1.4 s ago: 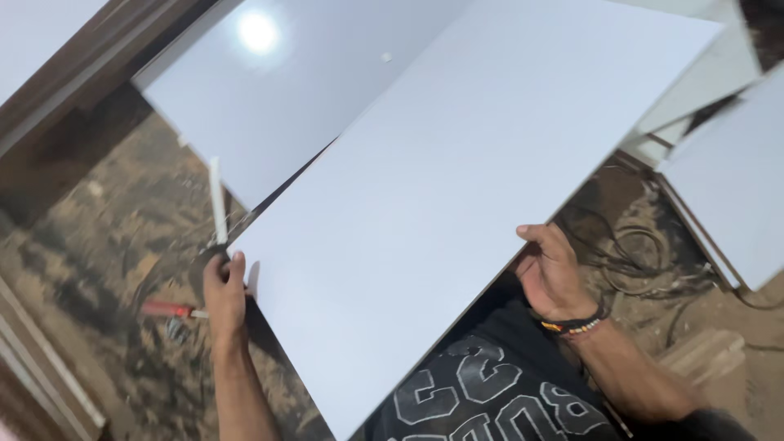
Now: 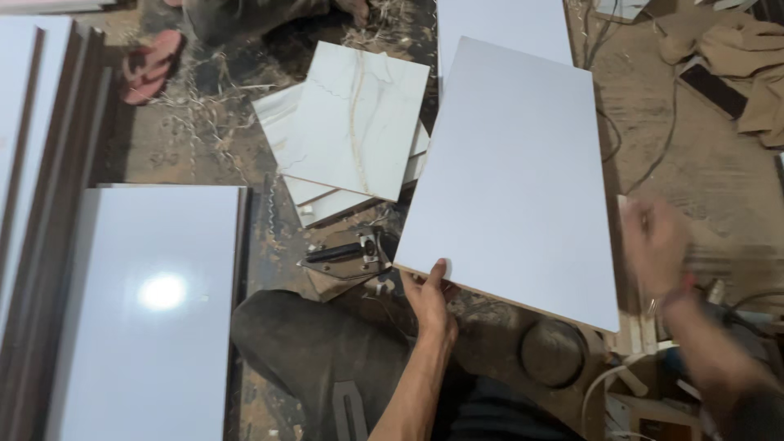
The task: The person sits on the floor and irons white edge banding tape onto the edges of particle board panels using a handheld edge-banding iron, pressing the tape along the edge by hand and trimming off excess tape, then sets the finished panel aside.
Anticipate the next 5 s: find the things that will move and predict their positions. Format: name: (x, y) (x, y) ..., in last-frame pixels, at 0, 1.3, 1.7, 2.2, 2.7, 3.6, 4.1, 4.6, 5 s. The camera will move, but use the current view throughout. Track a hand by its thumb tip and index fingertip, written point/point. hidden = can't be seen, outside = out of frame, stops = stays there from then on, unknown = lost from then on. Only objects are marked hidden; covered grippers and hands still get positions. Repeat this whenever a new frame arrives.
white laminated panel: (508, 184) (299, 102) stops
white laminated panel: (153, 312) (153, 312) (153, 312) (153, 312) (153, 312) (153, 312) (161, 238) (157, 245) (138, 248)
metal iron with black handle: (347, 257) (347, 257) (347, 257) (314, 213) (301, 203) (246, 187) stops
left hand: (443, 262)/(420, 252) (425, 324)/(428, 310) (378, 315)/(382, 302) (358, 312)/(363, 293) (339, 318)/(348, 296) (27, 435)/(43, 427) outside outside outside
right hand: (628, 204)/(629, 213) (392, 154)/(389, 143) (344, 171)/(337, 162) (320, 164)/(302, 164) (312, 153)/(287, 154) (172, 153)/(156, 159) (47, 274)/(34, 281) (51, 337)/outside (43, 299)/outside

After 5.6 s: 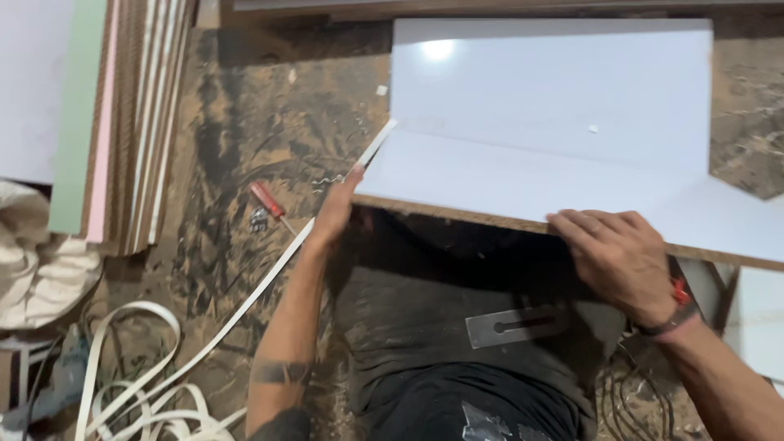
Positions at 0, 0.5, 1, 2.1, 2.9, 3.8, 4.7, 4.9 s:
white laminated panel: (557, 196) (545, 189) (542, 174) (578, 191) (577, 194) (560, 196) (518, 180) (453, 173)
white edge banding tape: (276, 269) (274, 267) (267, 118) (529, 166) (561, 171) (579, 176) (568, 168) (676, 183)
left hand: (357, 169)/(369, 204) (312, 209)/(311, 193) (253, 135)/(260, 136) (497, 172)/(516, 152) (496, 177)/(516, 164) (453, 174)/(459, 156) (361, 170)/(362, 95) (623, 218)/(657, 188)
right hand: (570, 233)/(553, 218) (561, 183)/(558, 177) (527, 161)/(530, 149) (632, 187)/(631, 170) (687, 193)/(696, 181) (739, 198)/(740, 183) outside outside

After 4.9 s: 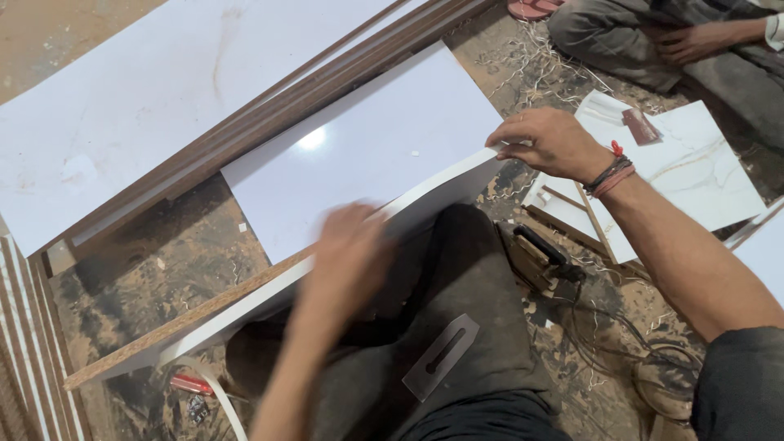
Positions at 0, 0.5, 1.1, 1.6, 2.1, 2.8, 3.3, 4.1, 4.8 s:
white laminated panel: (300, 269) (334, 248) (332, 248) (317, 258) (315, 268) (301, 276) (299, 268) (301, 264) (291, 267)
metal iron with black handle: (539, 257) (539, 257) (536, 247) (609, 126) (553, 120) (448, 164) (541, 116) (308, 232) (521, 113)
white edge banding tape: (394, 206) (381, 206) (373, 204) (363, 213) (356, 222) (294, 257) (292, 252) (275, 256) (293, 240)
left hand: (382, 249)/(379, 220) (481, 157)/(481, 150) (484, 148)/(481, 145) (487, 153)/(483, 150) (488, 155)/(486, 152) (382, 214)/(380, 210) (382, 210)/(379, 206) (251, 276)/(239, 270) (244, 276)/(233, 266)
right hand: (499, 158)/(490, 142) (523, 144)/(524, 116) (524, 224)/(525, 213) (619, 77)/(619, 100) (530, 63)/(538, 68) (418, 125)/(431, 117) (526, 57)/(543, 58) (276, 181)/(308, 168) (516, 51)/(533, 56)

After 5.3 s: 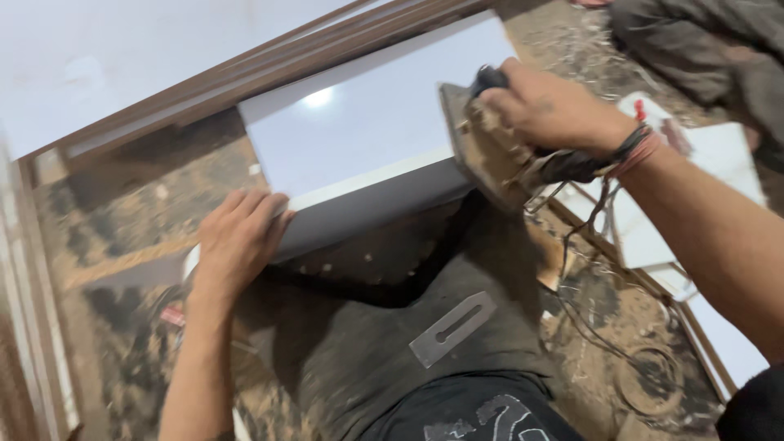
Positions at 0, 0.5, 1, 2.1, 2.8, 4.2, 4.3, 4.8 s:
white laminated panel: (343, 214) (327, 213) (337, 216) (360, 210) (353, 210) (367, 198) (360, 198) (350, 209)
metal iron with black handle: (496, 141) (377, 185) (620, 102) (435, 160) (662, 308) (556, 226) stops
white edge banding tape: (343, 187) (314, 194) (344, 193) (345, 195) (377, 186) (397, 173) (396, 171) (354, 195)
right hand: (488, 96)/(504, 92) (335, 136)/(361, 126) (615, 41)/(621, 53) (414, 106)/(429, 105) (620, 272)/(627, 266) (259, 200)/(256, 179) (265, 190)/(274, 165) (420, 139)/(426, 135)

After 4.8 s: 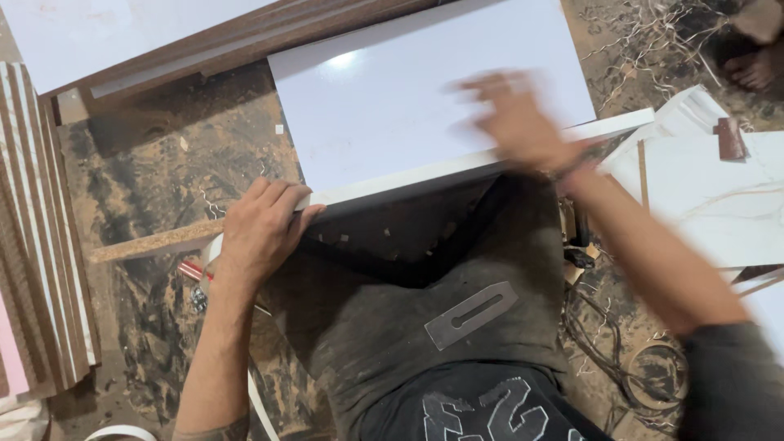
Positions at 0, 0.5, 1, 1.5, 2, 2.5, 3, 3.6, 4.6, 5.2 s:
white laminated panel: (380, 196) (371, 197) (398, 187) (380, 198) (370, 200) stops
white edge banding tape: (386, 183) (387, 175) (421, 173) (386, 183) (392, 178) (409, 172) stops
right hand: (457, 131)/(463, 126) (566, 97)/(569, 62) (285, 177)/(286, 127) (470, 140)/(425, 119) (581, 94)/(561, 83) (651, 93)/(624, 111) (631, 119)/(647, 121) (634, 117)/(634, 114) (646, 110)/(644, 111) (641, 51)/(618, 69)

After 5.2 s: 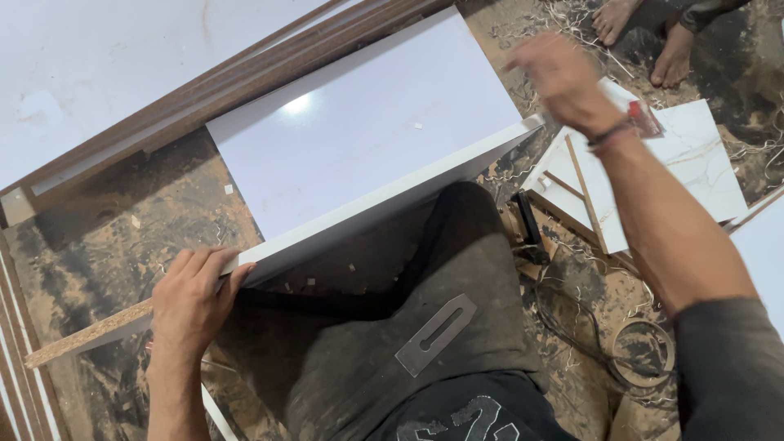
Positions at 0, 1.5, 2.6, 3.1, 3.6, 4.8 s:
white laminated panel: (309, 239) (321, 232) (317, 240) (320, 240) (512, 147) (506, 142)
metal iron with black handle: (527, 228) (527, 228) (527, 228) (527, 228) (527, 228) (613, 151)
white edge banding tape: (341, 213) (319, 221) (328, 217) (293, 235) (428, 184) (435, 176)
left hand: (249, 266)/(234, 252) (248, 263)/(234, 250) (246, 265)/(229, 251) (230, 272)/(218, 257) (299, 247)/(291, 226) (329, 249)/(314, 239)
right hand: (524, 66)/(513, 82) (341, 181)/(346, 163) (522, 63)/(524, 79) (336, 217)/(320, 207) (542, 137)/(569, 91) (653, 114)/(645, 119)

